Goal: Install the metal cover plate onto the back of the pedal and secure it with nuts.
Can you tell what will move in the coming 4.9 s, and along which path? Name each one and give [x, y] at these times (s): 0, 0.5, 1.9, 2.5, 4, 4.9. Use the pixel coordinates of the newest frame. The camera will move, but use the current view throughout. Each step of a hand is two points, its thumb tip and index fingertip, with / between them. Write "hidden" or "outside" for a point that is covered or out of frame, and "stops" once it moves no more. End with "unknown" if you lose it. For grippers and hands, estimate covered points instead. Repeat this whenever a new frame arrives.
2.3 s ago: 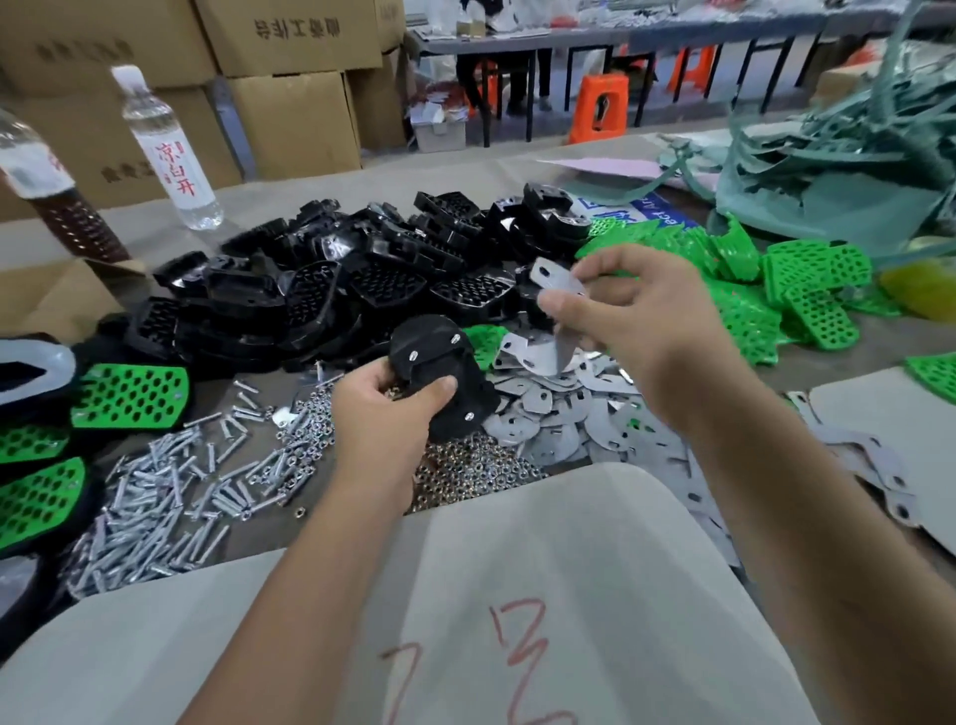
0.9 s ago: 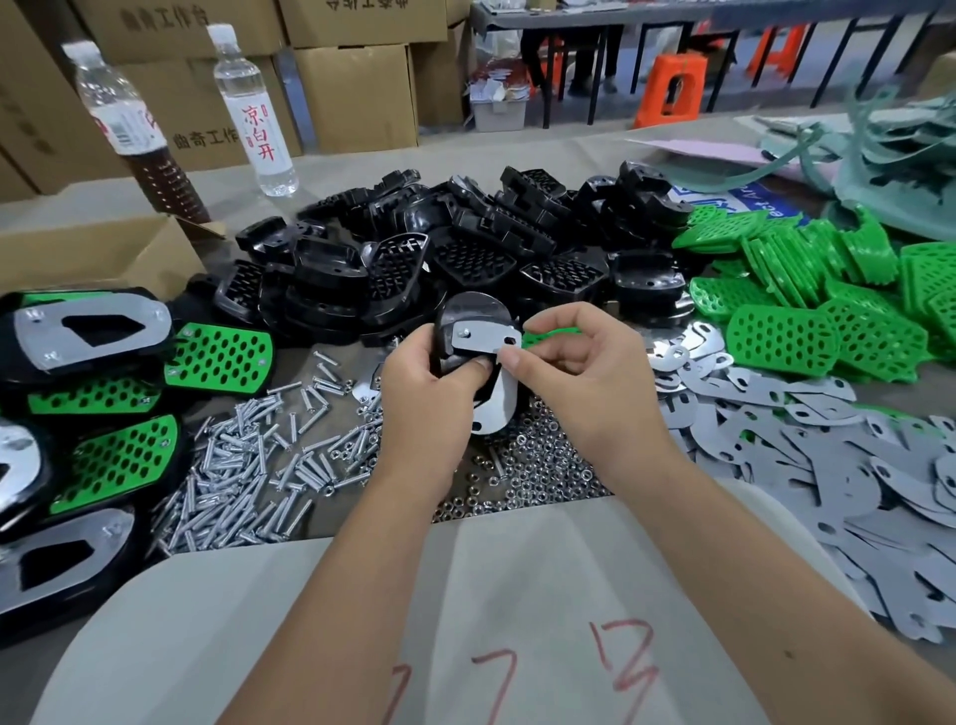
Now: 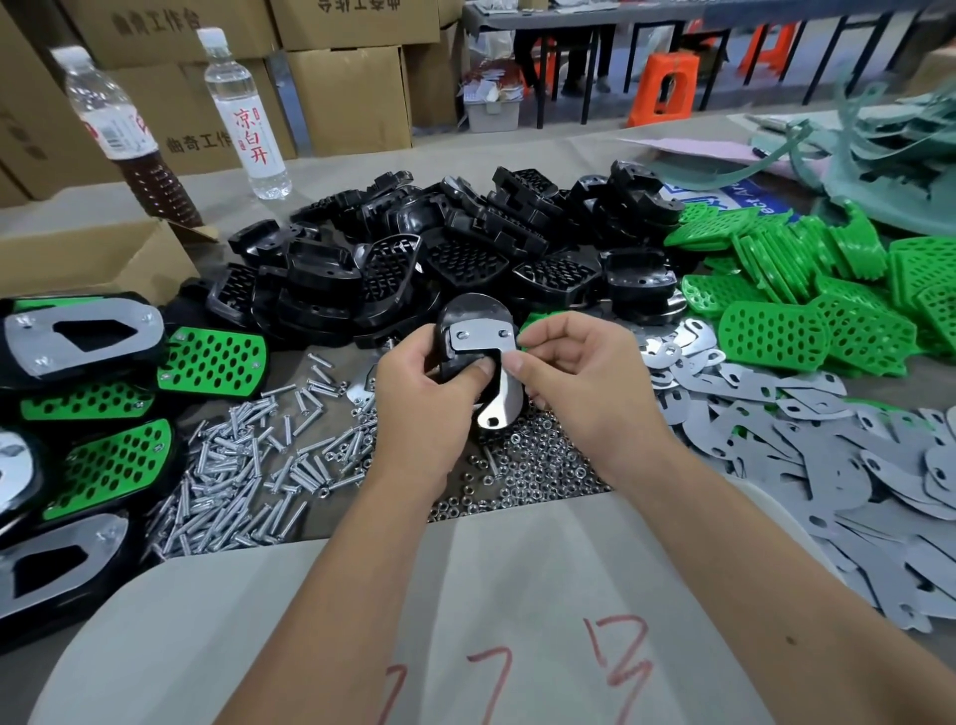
black plastic pedal: [480, 360] [479, 363] [471, 358] [461, 358] [447, 352] [467, 321]
L-shaped metal cover plate: [499, 362] [502, 361] [490, 357] [486, 356] [468, 347] [488, 317]
left hand: [490, 362]/[491, 333] [500, 360]/[491, 335] [484, 367]/[469, 346] [476, 356]/[455, 340] [447, 326]/[443, 336] [467, 325]/[452, 321]
right hand: [504, 358]/[517, 348] [501, 363]/[521, 341] [487, 362]/[512, 353] [489, 365]/[496, 379] [464, 388]/[476, 398] [489, 364]/[486, 349]

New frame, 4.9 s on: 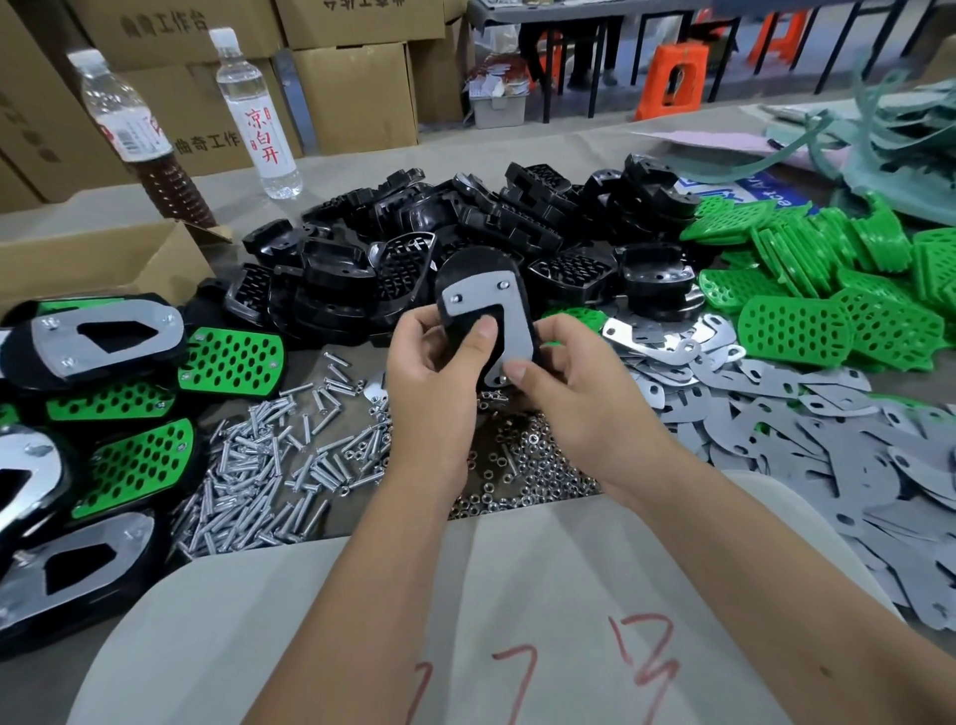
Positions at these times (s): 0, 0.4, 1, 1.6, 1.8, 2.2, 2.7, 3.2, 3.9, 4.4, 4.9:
black plastic pedal: [485, 318] [524, 296] [487, 322] [500, 327] [596, 286] [713, 282] [694, 288] [696, 292] [475, 341] [471, 348] [455, 355]
L-shaped metal cover plate: [506, 314] [545, 290] [508, 314] [521, 315] [621, 277] [739, 273] [719, 280] [720, 281] [495, 329] [490, 332] [470, 340]
curved metal cover plate: hidden hidden hidden hidden hidden hidden hidden hidden [440, 329] [445, 374] [444, 369]
left hand: [486, 323]/[470, 319] [511, 351]/[512, 334] [450, 312]/[465, 316] [471, 316]/[484, 328] [535, 274]/[559, 290] [617, 336]/[617, 339] [640, 351]/[600, 328] [619, 342]/[594, 346] [394, 352]/[403, 342] [432, 350]/[409, 331] [430, 340]/[405, 330]
right hand: [508, 361]/[505, 346] [539, 338]/[540, 327] [508, 362]/[508, 350] [527, 344]/[524, 345] [616, 312]/[615, 314] [723, 299]/[731, 316] [707, 305]/[715, 318] [709, 307]/[712, 319] [497, 362]/[502, 373] [501, 373]/[505, 381] [491, 380]/[484, 384]

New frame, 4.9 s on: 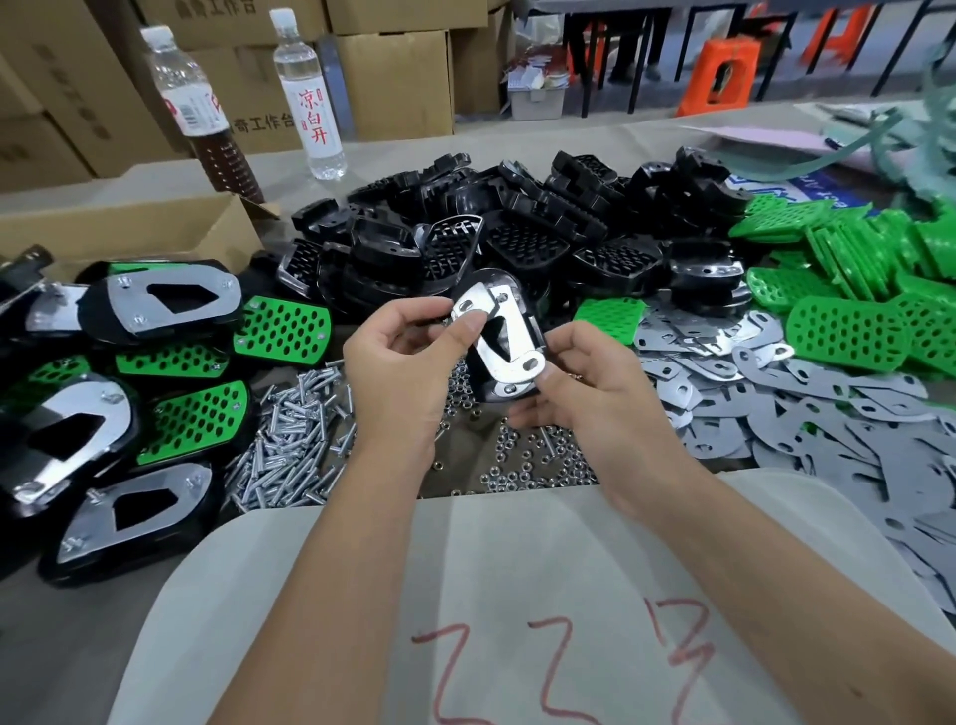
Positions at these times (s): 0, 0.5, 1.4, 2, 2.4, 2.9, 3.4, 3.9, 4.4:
L-shaped metal cover plate: [517, 321] [520, 320] [509, 324] [516, 319] [517, 321] [524, 311] [529, 314] [529, 312] [535, 308]
left hand: [477, 319]/[452, 308] [470, 321]/[457, 301] [454, 312]/[462, 309] [455, 299]/[456, 296] [460, 305]/[457, 302] [470, 295]/[456, 299] [496, 322]/[487, 313] [494, 323]/[502, 317] [499, 316]/[505, 310]
right hand: [535, 362]/[528, 366] [539, 362]/[529, 365] [529, 363]/[522, 363] [541, 362]/[527, 361] [540, 362]/[527, 362] [548, 358]/[533, 356] [539, 361]/[528, 354] [546, 357]/[526, 345] [549, 353]/[540, 337]

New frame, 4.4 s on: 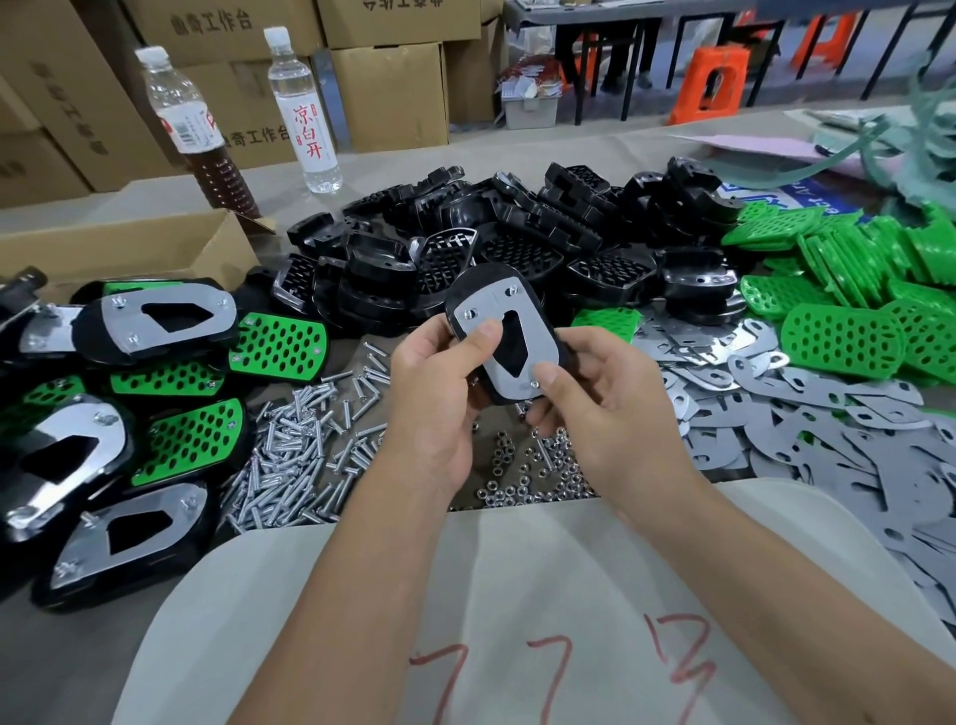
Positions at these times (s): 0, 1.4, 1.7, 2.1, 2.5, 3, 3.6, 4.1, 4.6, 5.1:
black plastic pedal: [503, 333] [429, 328] [474, 358] [513, 388] [512, 391] [511, 393] [515, 394] [503, 379] [512, 384] [523, 389]
L-shaped metal cover plate: [529, 321] [450, 314] [497, 346] [536, 382] [536, 387] [535, 390] [539, 390] [526, 368] [536, 373] [543, 389]
curved metal cover plate: [488, 356] [417, 345] [453, 374] [494, 406] [489, 411] [488, 412] [491, 414] [479, 395] [487, 401] [507, 414]
small steel nut: hidden [503, 442] [547, 365] [547, 359] [539, 367] [538, 366] [539, 367] [531, 343] [541, 351] [539, 349]
left hand: [493, 330]/[499, 324] [419, 317]/[420, 318] [469, 335]/[473, 335] [521, 362]/[515, 372] [522, 368]/[517, 371] [522, 368]/[520, 369] [521, 371]/[525, 365] [502, 353]/[507, 354] [511, 357]/[514, 355] [531, 360]/[511, 374]
right hand: [544, 366]/[534, 350] [503, 439]/[474, 433] [550, 366]/[550, 370] [554, 357]/[556, 350] [539, 371]/[552, 362] [547, 372]/[544, 359] [542, 368]/[553, 364] [547, 363]/[555, 358] [569, 332]/[587, 386] [548, 343]/[564, 356]

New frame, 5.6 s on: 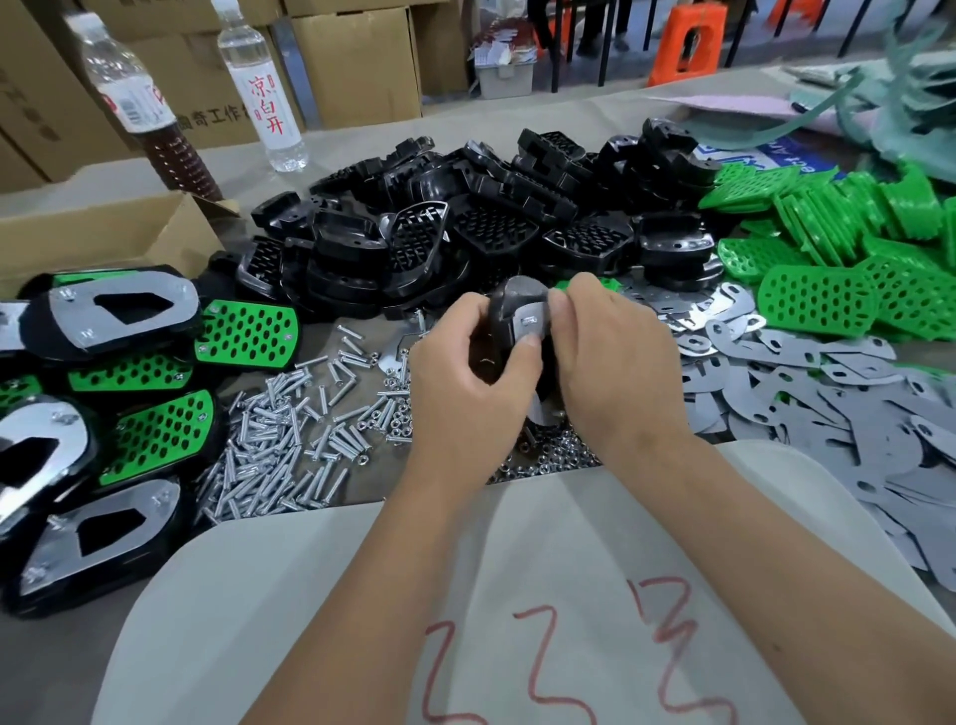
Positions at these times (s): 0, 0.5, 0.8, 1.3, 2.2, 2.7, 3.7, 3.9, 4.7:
black plastic pedal: [526, 351] [515, 356] [511, 355] [513, 353] [470, 329] stops
L-shaped metal cover plate: [538, 327] [526, 331] [522, 331] [524, 327] [495, 318] [494, 317] [499, 312] stops
curved metal cover plate: [526, 374] [518, 388] [513, 387] [519, 388] [467, 349] [464, 350] [466, 345] stops
small steel nut: hidden hidden hidden hidden [484, 294] [478, 291] [478, 285] [473, 282] [469, 281]
small steel nut: hidden hidden hidden hidden [508, 343] [496, 364] [495, 362] [498, 355] [499, 348]
left hand: [530, 321]/[518, 344] [522, 324]/[499, 351] [514, 322]/[494, 351] [515, 320]/[495, 353] [461, 302]/[462, 324] [454, 304]/[460, 333] [464, 309]/[470, 325] stops
right hand: [560, 287]/[579, 332] [545, 302]/[560, 328] [540, 300]/[565, 336] [547, 292]/[572, 341] [512, 353]/[513, 341] [497, 372]/[497, 361] [493, 363]/[510, 364] [496, 358]/[503, 340] [497, 379]/[500, 334]

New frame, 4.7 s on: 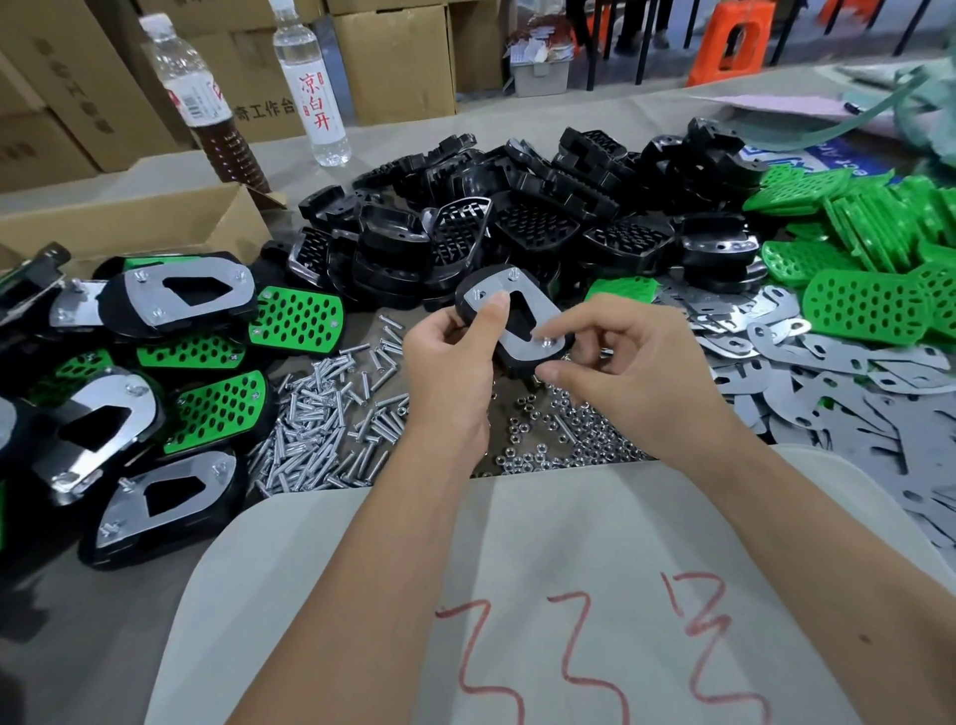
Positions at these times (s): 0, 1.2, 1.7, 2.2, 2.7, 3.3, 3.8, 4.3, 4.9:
black plastic pedal: [514, 318] [512, 304] [520, 312] [503, 293] [508, 318] [564, 375] stops
L-shaped metal cover plate: [539, 303] [536, 287] [541, 297] [529, 280] [534, 306] [590, 374] stops
curved metal cover plate: [505, 333] [500, 302] [517, 304] [494, 302] [505, 335] [550, 392] stops
small steel nut: [514, 275] [522, 263] [531, 273] [499, 250] [513, 275] hidden hidden hidden hidden
small steel nut: [542, 341] [548, 332] [558, 328] [553, 324] [547, 357] [570, 420] stops
left hand: [503, 301]/[506, 316] [543, 315]/[514, 292] [540, 320]/[519, 308] [513, 321]/[493, 288] [492, 296]/[492, 311] [558, 332]/[542, 367] [555, 337]/[536, 365] [558, 337]/[541, 368] [558, 336]/[529, 379]
right hand: [539, 371]/[544, 327] [557, 333]/[559, 333] [563, 317]/[580, 337] [561, 353]/[584, 364] [577, 332]/[582, 338] [578, 336]/[568, 324] [571, 338]/[577, 323] [573, 333]/[574, 324] [567, 345]/[574, 327]

